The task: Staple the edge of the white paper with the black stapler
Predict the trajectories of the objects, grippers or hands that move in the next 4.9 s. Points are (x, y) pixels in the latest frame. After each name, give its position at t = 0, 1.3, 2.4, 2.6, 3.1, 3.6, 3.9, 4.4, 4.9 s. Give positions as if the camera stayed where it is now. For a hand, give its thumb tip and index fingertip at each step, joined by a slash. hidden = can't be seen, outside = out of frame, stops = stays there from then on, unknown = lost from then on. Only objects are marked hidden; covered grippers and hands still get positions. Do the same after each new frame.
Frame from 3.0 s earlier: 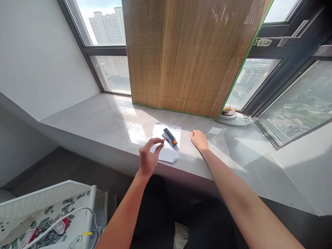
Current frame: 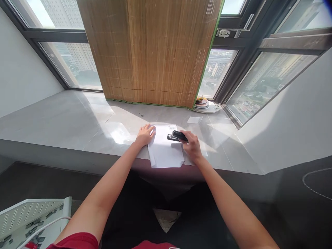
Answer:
black stapler with orange end: (177, 137) (188, 129) (188, 130) (188, 129) (191, 128) stops
left hand: (153, 131)/(155, 128) (175, 130)/(179, 131) (178, 138)/(185, 136) (178, 138)/(184, 136) (177, 138)/(181, 135) stops
right hand: (183, 139)/(179, 131) (188, 131)/(184, 125) (189, 128)/(184, 123) (189, 128)/(185, 123) (191, 129)/(187, 125) (185, 135)/(181, 137) (185, 135)/(182, 137) (188, 139)/(186, 140) (214, 139)/(211, 140)

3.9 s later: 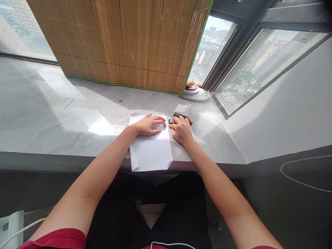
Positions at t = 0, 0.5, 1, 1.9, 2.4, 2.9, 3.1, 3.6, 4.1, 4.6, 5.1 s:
black stapler with orange end: (182, 120) (181, 119) (179, 121) (179, 121) (179, 121) (179, 121) (179, 120) (177, 119) (177, 119) (176, 119) (175, 120)
left hand: (161, 131)/(166, 127) (160, 130)/(165, 127) (161, 130)/(165, 126) (161, 130)/(166, 127) (163, 130)/(166, 125) (160, 126)/(164, 123) (160, 126)/(164, 124) (158, 122)/(161, 120) (156, 113)/(160, 117) (164, 128)/(168, 128) (166, 130)/(172, 130)
right hand: (172, 127)/(168, 129) (175, 131)/(173, 133) (202, 130)/(199, 132) (179, 153)/(173, 155) (88, 104)/(85, 108) (148, 107)/(143, 108) (178, 120)/(177, 113) (181, 119)/(177, 114) (180, 120)/(176, 115) (179, 119)/(172, 113) (179, 119)/(172, 114)

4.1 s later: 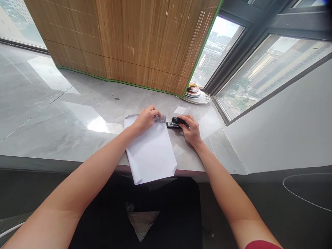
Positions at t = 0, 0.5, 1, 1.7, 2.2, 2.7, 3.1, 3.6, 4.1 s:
black stapler with orange end: (178, 123) (177, 123) (176, 124) (176, 124) (176, 124) (176, 124) (176, 124) (177, 124) (187, 119)
left hand: (155, 115)/(160, 119) (163, 131)/(167, 132) (165, 134)/(171, 134) stops
right hand: (181, 123)/(177, 118) (179, 123)/(173, 116) (180, 123)/(173, 117) (180, 124)/(172, 118) (179, 124)/(172, 118) (179, 124)/(172, 119) (179, 124)/(172, 118) (179, 126)/(170, 121) (190, 120)/(186, 112)

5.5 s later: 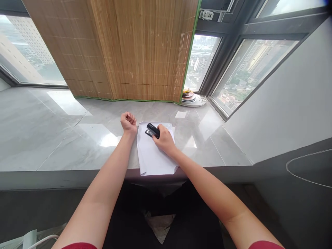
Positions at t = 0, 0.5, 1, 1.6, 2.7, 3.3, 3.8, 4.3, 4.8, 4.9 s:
black stapler with orange end: (154, 131) (156, 134) (156, 134) (157, 134) (134, 133) (151, 139) (154, 140) stops
small strip of staples: hidden hidden hidden hidden hidden (105, 139) (110, 136) (182, 115) (186, 115) (186, 115)
left hand: (129, 113)/(126, 118) (129, 112)/(128, 118) (146, 140)/(148, 131) (151, 144)/(148, 131) (120, 125)/(126, 125) (108, 121)/(125, 120) (108, 122)/(128, 121) (99, 126)/(105, 124) (107, 121)/(111, 124) (118, 121)/(120, 122)
right hand: (153, 136)/(155, 132) (181, 128)/(181, 133) (170, 126)/(171, 130) (162, 139)/(162, 128) (138, 138)/(130, 139) (150, 139)/(153, 133) (121, 137)/(118, 136) (183, 114)/(184, 115) (190, 124)/(189, 125) (190, 127)/(188, 129)

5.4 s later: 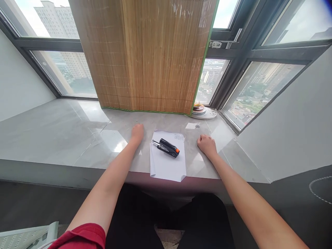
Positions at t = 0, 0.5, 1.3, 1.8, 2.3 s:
left hand: (144, 126)/(142, 128) (144, 134)/(145, 135) (159, 142)/(157, 141) (159, 145)/(158, 142) (157, 144)/(156, 144)
right hand: (199, 139)/(198, 142) (182, 139)/(185, 145) (167, 148)/(164, 141) (167, 148)/(164, 142) (170, 146)/(168, 140)

